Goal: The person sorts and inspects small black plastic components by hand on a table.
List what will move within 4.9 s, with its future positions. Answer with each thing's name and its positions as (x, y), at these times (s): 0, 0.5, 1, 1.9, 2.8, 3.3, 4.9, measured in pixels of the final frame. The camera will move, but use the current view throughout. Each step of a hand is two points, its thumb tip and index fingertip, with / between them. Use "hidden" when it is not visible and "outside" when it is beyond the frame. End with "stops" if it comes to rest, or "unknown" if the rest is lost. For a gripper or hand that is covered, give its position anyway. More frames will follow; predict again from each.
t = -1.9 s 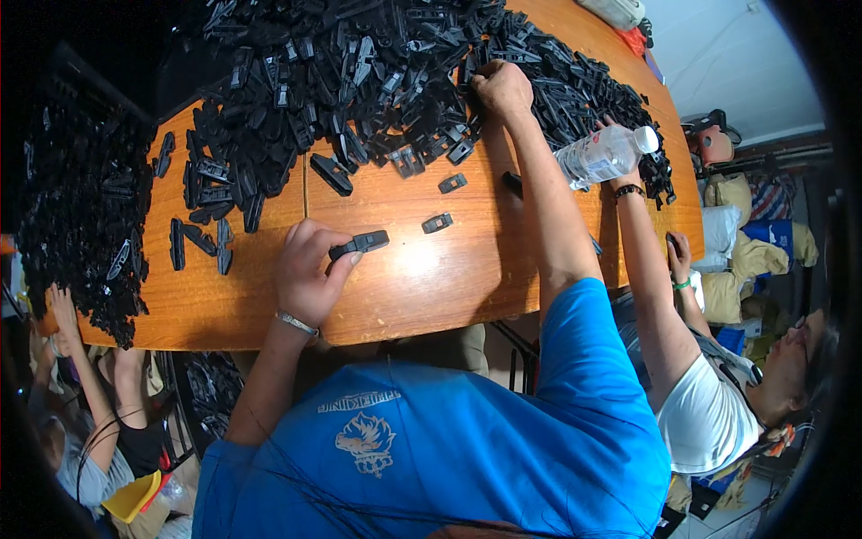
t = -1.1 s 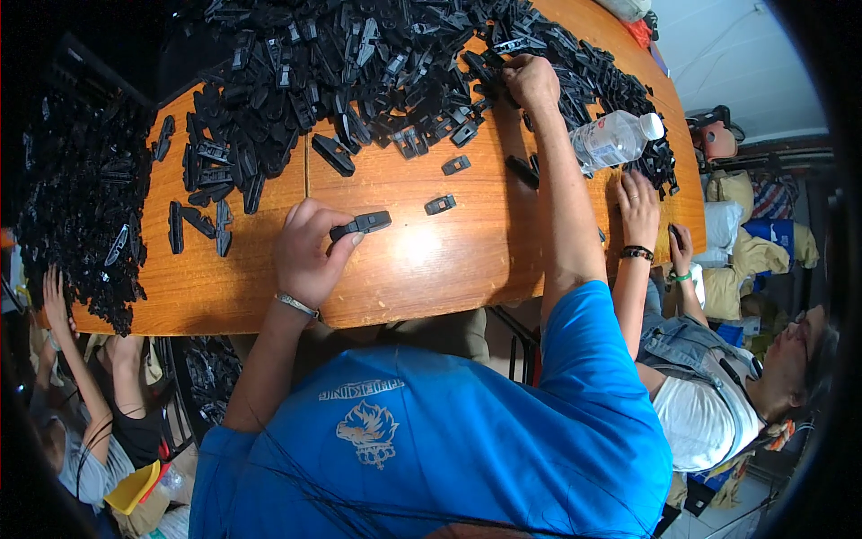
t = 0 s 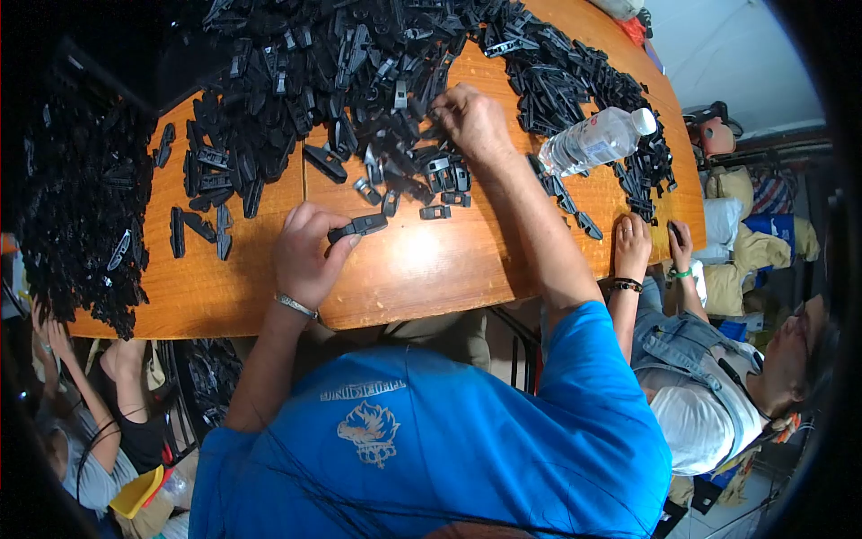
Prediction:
right hand: (441, 112)/(440, 108) (467, 23)/(473, 15) (439, 51)/(440, 48) (463, 19)/(462, 21) (429, 15)/(440, 8) outside (465, 14)/outside

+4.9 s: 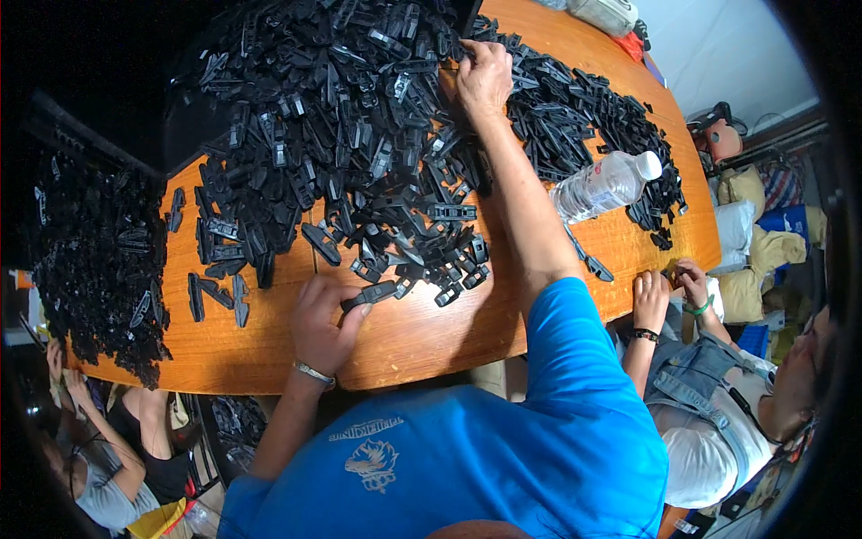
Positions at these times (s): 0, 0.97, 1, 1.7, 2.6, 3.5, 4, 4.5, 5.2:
long black plastic clip: (369, 295) (368, 298) (368, 298) (368, 294) (368, 295) (367, 292) (368, 292) (351, 314) hidden
left hand: (361, 307)/(352, 297) (361, 311)/(352, 300) (361, 310)/(352, 300) (360, 306)/(353, 295) (360, 308)/(352, 297) (363, 304)/(353, 294) (360, 304)/(353, 293) (342, 323)/(335, 312) (212, 400)/(199, 390)
right hand: (460, 58)/(461, 41) (413, 85)/(426, 66) (413, 85)/(425, 67) (465, 86)/(467, 79) (452, 73)/(446, 60) (464, 99)/(460, 80) (459, 243)/(452, 231) (412, 286)/(396, 271) (352, 312)/(350, 302)

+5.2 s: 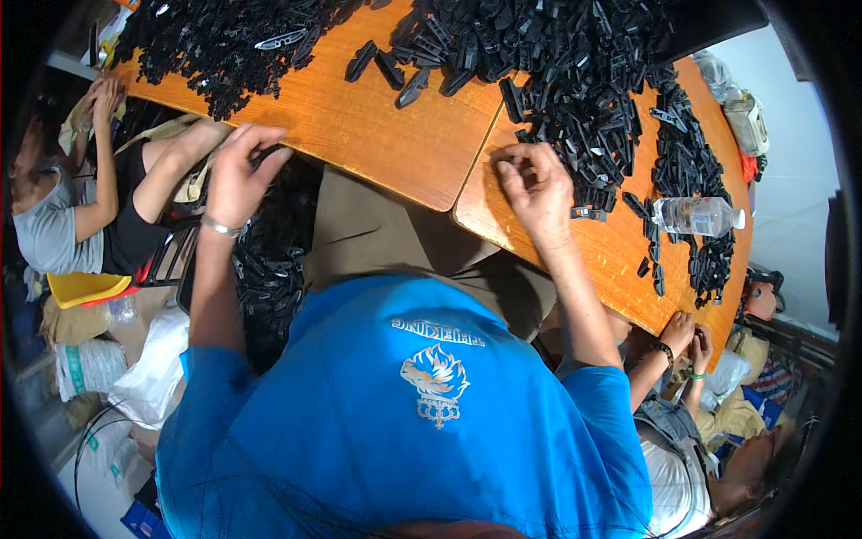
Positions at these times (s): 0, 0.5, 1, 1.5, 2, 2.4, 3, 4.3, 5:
long black plastic clip: (412, 88) (425, 102) (406, 133) (407, 130) hidden hidden hidden hidden hidden
small black plastic clip piece: (509, 160) (483, 168) (438, 129) (421, 131) hidden hidden hidden hidden hidden
long black plastic clip: hidden hidden hidden hidden hidden (466, 92) (436, 123) hidden hidden
small black plastic clip piece: hidden hidden hidden hidden (524, 143) (512, 142) (504, 141) hidden hidden
long black plastic clip: (512, 100) (512, 100) (512, 100) (512, 100) (512, 100) (512, 100) (512, 100) (512, 100) (486, 106)
left hand: (288, 162)/(286, 141) (417, 122)/(419, 99) (398, 141)/(397, 123) (400, 138)/(399, 125) (375, 120)/(392, 102) (460, 95)/(469, 90) (435, 126)/(429, 103) (327, 119)/(335, 104) (484, 115)/(484, 99)
right hand: (506, 167)/(511, 158) (488, 180)/(491, 159) (443, 139)/(444, 119) (425, 141)/(424, 124) (524, 159)/(530, 141) (521, 154)/(520, 139) (509, 154)/(513, 140) (526, 111)/(529, 101) (521, 122)/(520, 110)

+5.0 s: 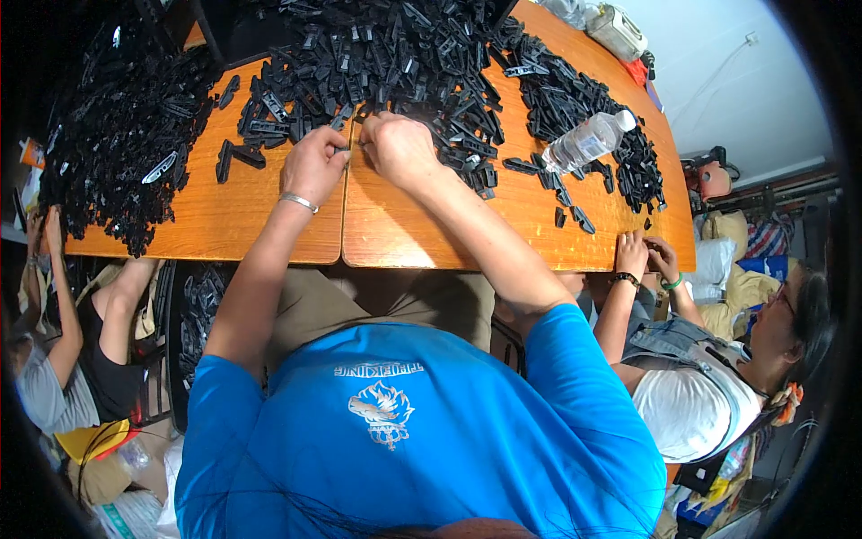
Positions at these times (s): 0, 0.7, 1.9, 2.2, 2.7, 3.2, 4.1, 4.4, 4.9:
long black plastic clip: (342, 148) (319, 180) (319, 174) (315, 175) hidden hidden hidden hidden hidden
small black plastic clip piece: hidden (364, 183) (341, 162) (327, 169) hidden hidden hidden hidden hidden
long black plastic clip: hidden hidden hidden hidden hidden hidden (360, 171) (356, 187) (357, 205)
small black plastic clip piece: hidden hidden hidden hidden hidden hidden (390, 199) (365, 212) (365, 212)
small black plastic clip piece: hidden hidden hidden hidden hidden hidden hidden (403, 189) (377, 217)
left hand: (344, 156)/(338, 142) (313, 187)/(306, 174) (314, 182)/(308, 174) (316, 182)/(311, 174) (210, 220)/(217, 201) (377, 125)/(382, 123) (360, 180)/(361, 167) (358, 194)/(361, 178) (365, 222)/(368, 207)
right hand: (375, 147)/(370, 137) (376, 188)/(366, 178) (347, 170)/(341, 155) (330, 178)/(325, 163) (388, 173)/(395, 156) (405, 178)/(404, 153) (403, 205)/(399, 190) (405, 200)/(402, 183) (378, 225)/(382, 211)

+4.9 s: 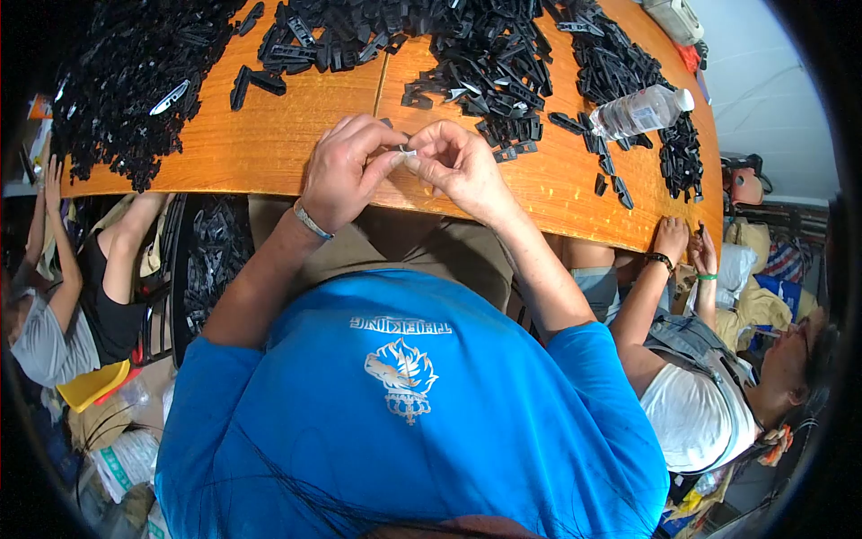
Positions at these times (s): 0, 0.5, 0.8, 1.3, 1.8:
long black plastic clip: (388, 137) (366, 135) (362, 133) (354, 130) hidden
small black plastic clip piece: (409, 152) (415, 139) (386, 124) (369, 126) hidden
left hand: (395, 157)/(400, 141) (367, 144)/(359, 127) (358, 143)/(352, 128) (350, 137)/(344, 127) (266, 133)/(266, 107)
right hand: (409, 162)/(415, 147) (410, 149)/(409, 126) (392, 136)/(389, 116) (376, 136)/(368, 119) (400, 164)/(389, 146)

